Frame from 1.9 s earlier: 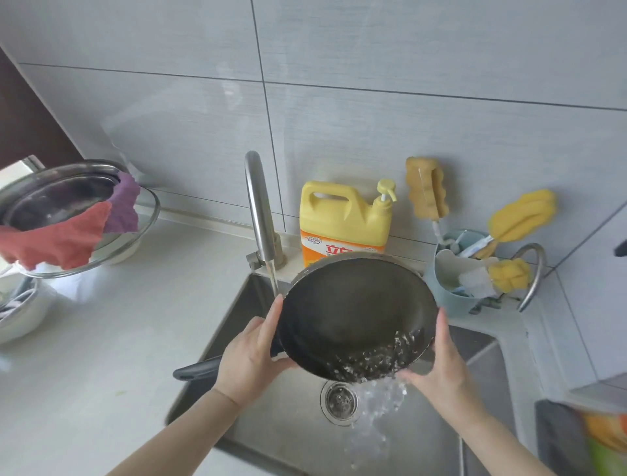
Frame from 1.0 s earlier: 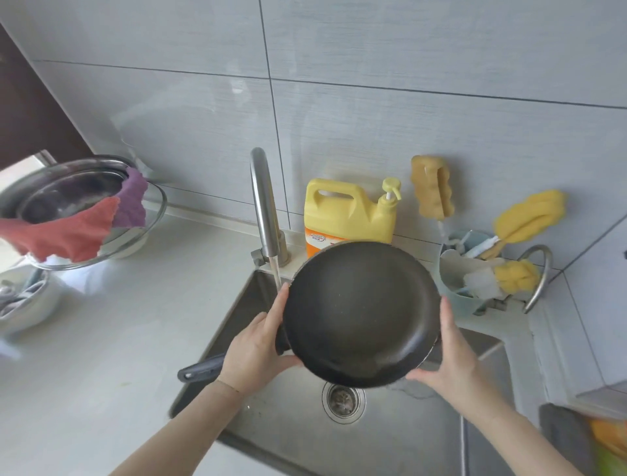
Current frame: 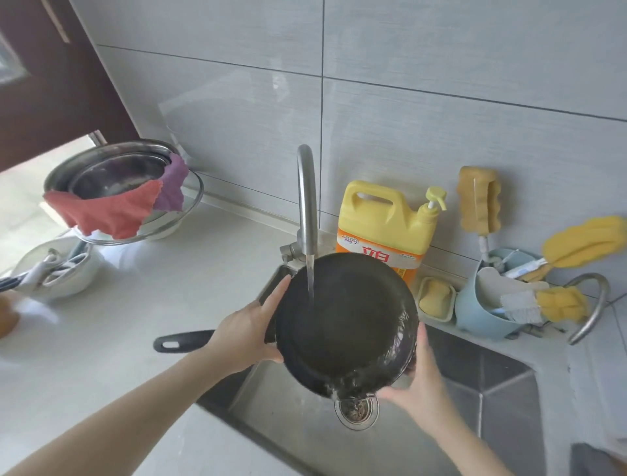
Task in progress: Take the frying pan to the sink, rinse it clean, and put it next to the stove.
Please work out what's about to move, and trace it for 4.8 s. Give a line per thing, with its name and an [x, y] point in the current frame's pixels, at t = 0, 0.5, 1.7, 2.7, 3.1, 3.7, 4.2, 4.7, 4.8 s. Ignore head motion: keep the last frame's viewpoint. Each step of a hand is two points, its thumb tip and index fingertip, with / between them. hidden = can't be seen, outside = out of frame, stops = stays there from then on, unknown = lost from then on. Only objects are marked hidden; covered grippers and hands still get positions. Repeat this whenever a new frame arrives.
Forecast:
black frying pan: [346, 326] [345, 360] [421, 290] [296, 321] [316, 321] [343, 319] [292, 322] [328, 319] [327, 319]
left hand: [290, 356]/[288, 274] [290, 384]/[297, 298] [331, 311]/[306, 266] [256, 358]/[224, 311] [274, 355]/[243, 310] [294, 352]/[268, 300] [250, 361]/[216, 309] [280, 357]/[251, 308] [281, 357]/[251, 305]
right hand: [369, 398]/[414, 319] [396, 436]/[400, 344] [450, 338]/[524, 297] [341, 358]/[374, 299] [362, 363]/[395, 303] [379, 379]/[413, 302] [340, 380]/[362, 296] [368, 376]/[400, 296] [368, 381]/[400, 297]

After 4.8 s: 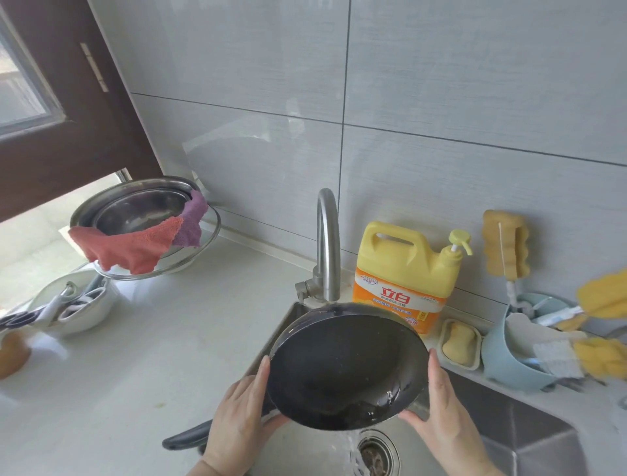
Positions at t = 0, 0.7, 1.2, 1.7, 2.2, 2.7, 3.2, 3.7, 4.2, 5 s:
black frying pan: [348, 367] [344, 371] [318, 373] [368, 369] [311, 377] [389, 377] [453, 381] [345, 376] [329, 375] [350, 369]
left hand: [299, 410]/[269, 350] [289, 401]/[265, 353] [271, 408]/[241, 357] [319, 406]/[290, 341] [270, 423]/[233, 370] [333, 413]/[305, 351] [376, 417]/[358, 337] [299, 412]/[268, 359] [286, 419]/[253, 363] [303, 413]/[272, 347]
right hand: [392, 438]/[425, 344] [387, 453]/[425, 348] [363, 419]/[404, 354] [409, 432]/[442, 343] [356, 418]/[385, 347] [425, 422]/[466, 351] [498, 418]/[541, 364] [385, 444]/[419, 350] [375, 423]/[410, 347] [391, 438]/[420, 342]

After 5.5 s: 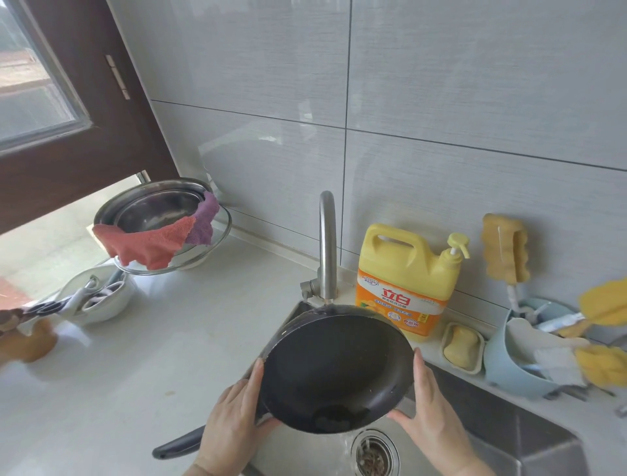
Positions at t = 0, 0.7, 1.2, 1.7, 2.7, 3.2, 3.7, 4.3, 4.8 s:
black frying pan: [336, 369] [405, 370] [360, 408] [337, 395] [346, 388] [397, 386] [445, 338] [472, 311] [446, 420]
left hand: [290, 409]/[263, 350] [349, 432]/[327, 339] [297, 442]/[309, 353] [275, 405]/[300, 320] [282, 418]/[295, 326] [334, 422]/[329, 327] [371, 377]/[337, 302] [367, 346]/[334, 280] [385, 451]/[374, 361]
right hand: [381, 416]/[419, 347] [448, 444]/[493, 354] outside/[419, 373] outside/[399, 389] [391, 472]/[411, 365] [452, 472]/[474, 358] [497, 411]/[564, 328] [524, 389]/[608, 320] outside/[551, 418]

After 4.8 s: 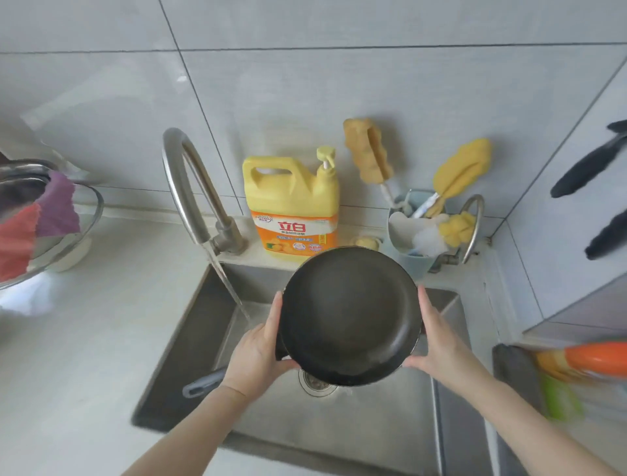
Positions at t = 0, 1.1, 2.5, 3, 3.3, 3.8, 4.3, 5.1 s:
black frying pan: [350, 316] [354, 379] [353, 376] [351, 376] [344, 367] [372, 379] outside hidden
left hand: [307, 362]/[278, 291] [311, 408]/[312, 342] [310, 409]/[302, 349] [311, 414]/[307, 343] [301, 402]/[305, 329] [303, 416]/[331, 313] outside/[467, 403] unknown
right hand: [395, 359]/[424, 284] [385, 421]/[403, 356] [391, 424]/[399, 354] [387, 423]/[398, 353] [383, 414]/[398, 344] [422, 470]/[449, 358] outside unknown

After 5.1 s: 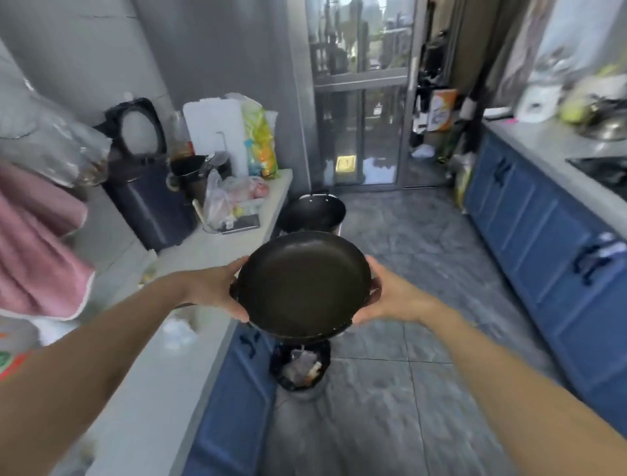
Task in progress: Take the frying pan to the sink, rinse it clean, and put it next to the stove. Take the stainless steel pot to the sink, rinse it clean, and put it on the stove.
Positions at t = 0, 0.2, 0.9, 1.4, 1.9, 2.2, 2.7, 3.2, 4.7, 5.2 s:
black frying pan: [304, 287] [414, 254] [562, 179] [573, 134] [588, 122] [586, 125] [580, 131] [577, 136] hidden hidden
left hand: [247, 323]/[261, 259] [355, 278]/[371, 228] [512, 189]/[517, 162] [534, 137]/[541, 122] [553, 128]/[566, 115] [553, 129]/[573, 115] [548, 134]/[575, 120] [547, 139]/[570, 128] outside outside
right hand: [355, 323]/[349, 262] [468, 295]/[467, 230] [609, 204]/[614, 165] [602, 153]/[617, 126] [611, 133]/[622, 116] [600, 136]/[621, 123] [585, 144]/[617, 133] [583, 147]/[603, 143] outside outside/[600, 426]

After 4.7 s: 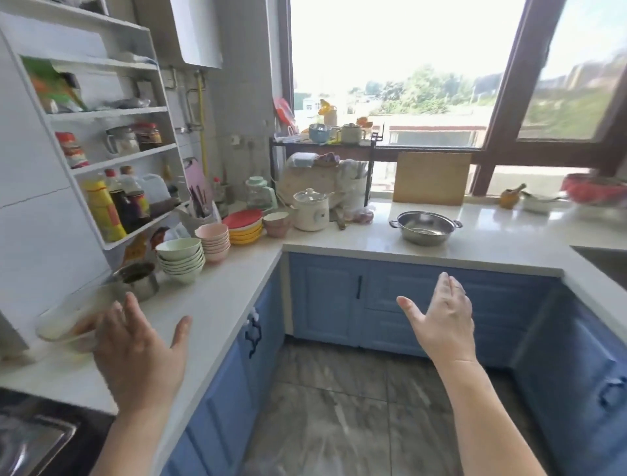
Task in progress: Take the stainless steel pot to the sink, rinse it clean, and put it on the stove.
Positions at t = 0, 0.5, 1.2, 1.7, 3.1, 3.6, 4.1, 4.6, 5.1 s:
stainless steel pot with two handles: [426, 228] [426, 228] [426, 228] [426, 228] [498, 212] outside outside outside outside
left hand: [182, 324]/[126, 305] [327, 224]/[301, 206] [402, 195]/[383, 181] [410, 200]/[395, 188] [476, 207]/[480, 190] [591, 228]/[612, 210] [616, 258]/outside [591, 285]/[619, 281] [601, 288]/[623, 280]
right hand: [401, 296]/[449, 273] [462, 243]/[504, 232] [491, 208]/[519, 200] [466, 207]/[481, 197] [524, 226]/[536, 205] outside outside outside outside

